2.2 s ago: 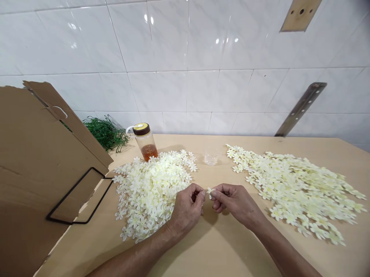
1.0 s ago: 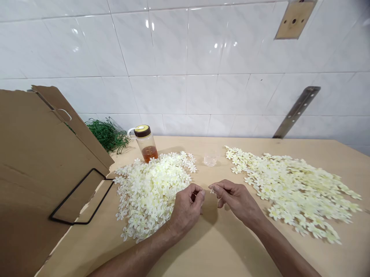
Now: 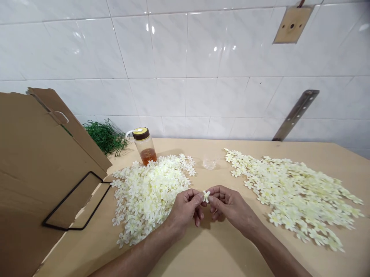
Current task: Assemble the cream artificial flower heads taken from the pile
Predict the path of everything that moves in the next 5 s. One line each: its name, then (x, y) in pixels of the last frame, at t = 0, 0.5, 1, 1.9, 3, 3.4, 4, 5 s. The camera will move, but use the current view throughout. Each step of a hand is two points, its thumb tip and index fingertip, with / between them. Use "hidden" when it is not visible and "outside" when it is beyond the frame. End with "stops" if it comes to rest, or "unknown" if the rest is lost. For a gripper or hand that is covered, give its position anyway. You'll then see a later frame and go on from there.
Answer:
cream artificial flower head: (206, 196) (207, 199) (209, 200) (214, 196) (210, 198) stops
left hand: (206, 193)/(205, 202) (206, 199)/(203, 207) (204, 196)/(203, 203) (204, 196)/(203, 204) (209, 196)/(208, 205) (212, 199)/(209, 204) (207, 194)/(206, 201) (210, 197)/(208, 201)
right hand: (209, 196)/(207, 197) (208, 199)/(211, 210) (209, 201)/(210, 206) (214, 192)/(213, 198) (212, 191)/(212, 204) (212, 193)/(210, 200) (212, 194)/(213, 198) (215, 197)/(209, 203)

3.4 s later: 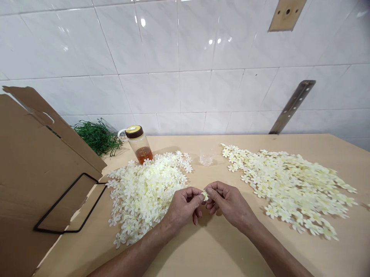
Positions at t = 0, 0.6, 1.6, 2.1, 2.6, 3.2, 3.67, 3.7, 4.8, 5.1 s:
left hand: (208, 196)/(205, 201) (203, 191)/(202, 198) (205, 193)/(204, 198) (205, 193)/(204, 198) (203, 192)/(203, 199) (202, 192)/(204, 198) (204, 192)/(203, 199) (204, 192)/(203, 200) (203, 191)/(203, 201) (201, 189)/(201, 199)

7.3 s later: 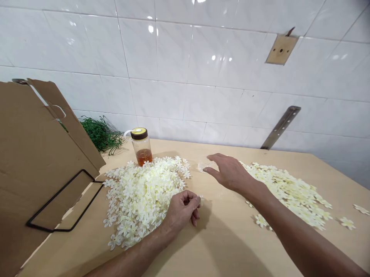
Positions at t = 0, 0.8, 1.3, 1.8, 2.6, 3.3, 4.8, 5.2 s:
cream artificial flower head: (201, 199) (201, 200) (199, 196) (200, 197) (204, 203) (211, 203) (210, 199) (206, 205)
left hand: (202, 198)/(198, 205) (202, 200)/(199, 205) (199, 196)/(197, 202) (199, 198)/(199, 205) (202, 202)/(201, 210) (203, 206)/(202, 213) (204, 204)/(201, 212) (207, 201)/(204, 207)
right hand: (207, 168)/(208, 160) (199, 174)/(209, 174) (208, 163)/(208, 164) (200, 198)/(199, 203) (203, 206)/(201, 204) (212, 204)/(214, 205) (211, 192)/(210, 194) (206, 201)/(205, 198)

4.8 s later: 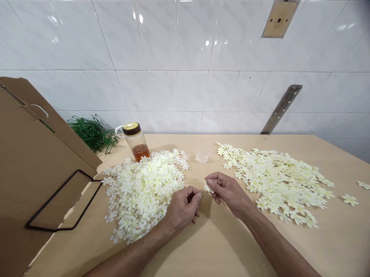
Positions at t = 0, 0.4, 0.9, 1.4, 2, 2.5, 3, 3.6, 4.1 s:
cream artificial flower head: (208, 188) (204, 194) (203, 195) (204, 193) (206, 199) (203, 193) (205, 185) (203, 190) (202, 194)
left hand: (202, 193)/(200, 202) (204, 190)/(202, 196) (204, 189)/(203, 196) (199, 186)/(198, 193) (204, 195)/(204, 196) (199, 187)/(199, 191) (185, 174)/(184, 178) (200, 190)/(199, 198) (199, 196)/(201, 201)
right hand: (208, 181)/(208, 183) (203, 190)/(203, 188) (203, 192)/(202, 191) (206, 193)/(203, 190) (207, 197)/(205, 194) (208, 194)/(205, 192) (208, 184)/(207, 181) (205, 191)/(204, 183) (204, 191)/(202, 188)

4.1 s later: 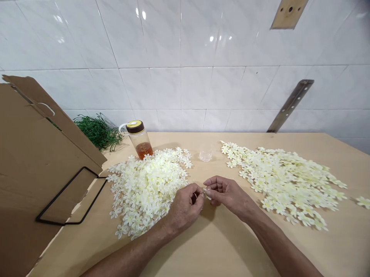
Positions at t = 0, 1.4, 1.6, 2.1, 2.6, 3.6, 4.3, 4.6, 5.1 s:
left hand: (203, 195)/(205, 200) (203, 188)/(205, 194) (202, 185)/(204, 195) (203, 191)/(203, 196) (201, 187)/(200, 194) (202, 185)/(201, 192) (204, 188)/(205, 192) (202, 188)/(204, 192) (185, 173)/(187, 174)
right hand: (207, 190)/(206, 187) (208, 191)/(208, 187) (208, 190)/(209, 189) (206, 192)/(207, 199) (208, 189)/(211, 195) (208, 189)/(213, 198) (210, 193)/(208, 200) (208, 192)/(208, 201) (209, 187)/(212, 197)

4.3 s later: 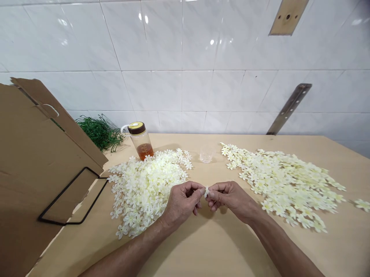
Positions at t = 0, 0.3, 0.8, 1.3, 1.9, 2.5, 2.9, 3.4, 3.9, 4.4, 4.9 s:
cream artificial flower head: (206, 192) (205, 193) (206, 189) (202, 177) (192, 174) stops
cream artificial flower head: hidden hidden hidden hidden hidden hidden hidden (237, 170) (241, 170) (242, 170) (224, 172)
left hand: (204, 189)/(205, 193) (202, 189)/(204, 193) (186, 174)/(187, 175) (181, 172)/(184, 173) (212, 208)/(215, 208) (209, 204)/(209, 210) (209, 203)/(210, 210) (209, 203)/(208, 211) (209, 203)/(209, 210) (236, 187)/(237, 195) (227, 171)/(222, 170)
right hand: (210, 193)/(208, 200) (208, 193)/(209, 202) (209, 188)/(212, 198) (206, 185)/(203, 184) (208, 180)/(201, 171) (260, 166)/(258, 166) (237, 171)/(229, 163) (236, 170)/(236, 170) (241, 171)/(240, 170) (247, 167)/(242, 170) (229, 168)/(224, 170)

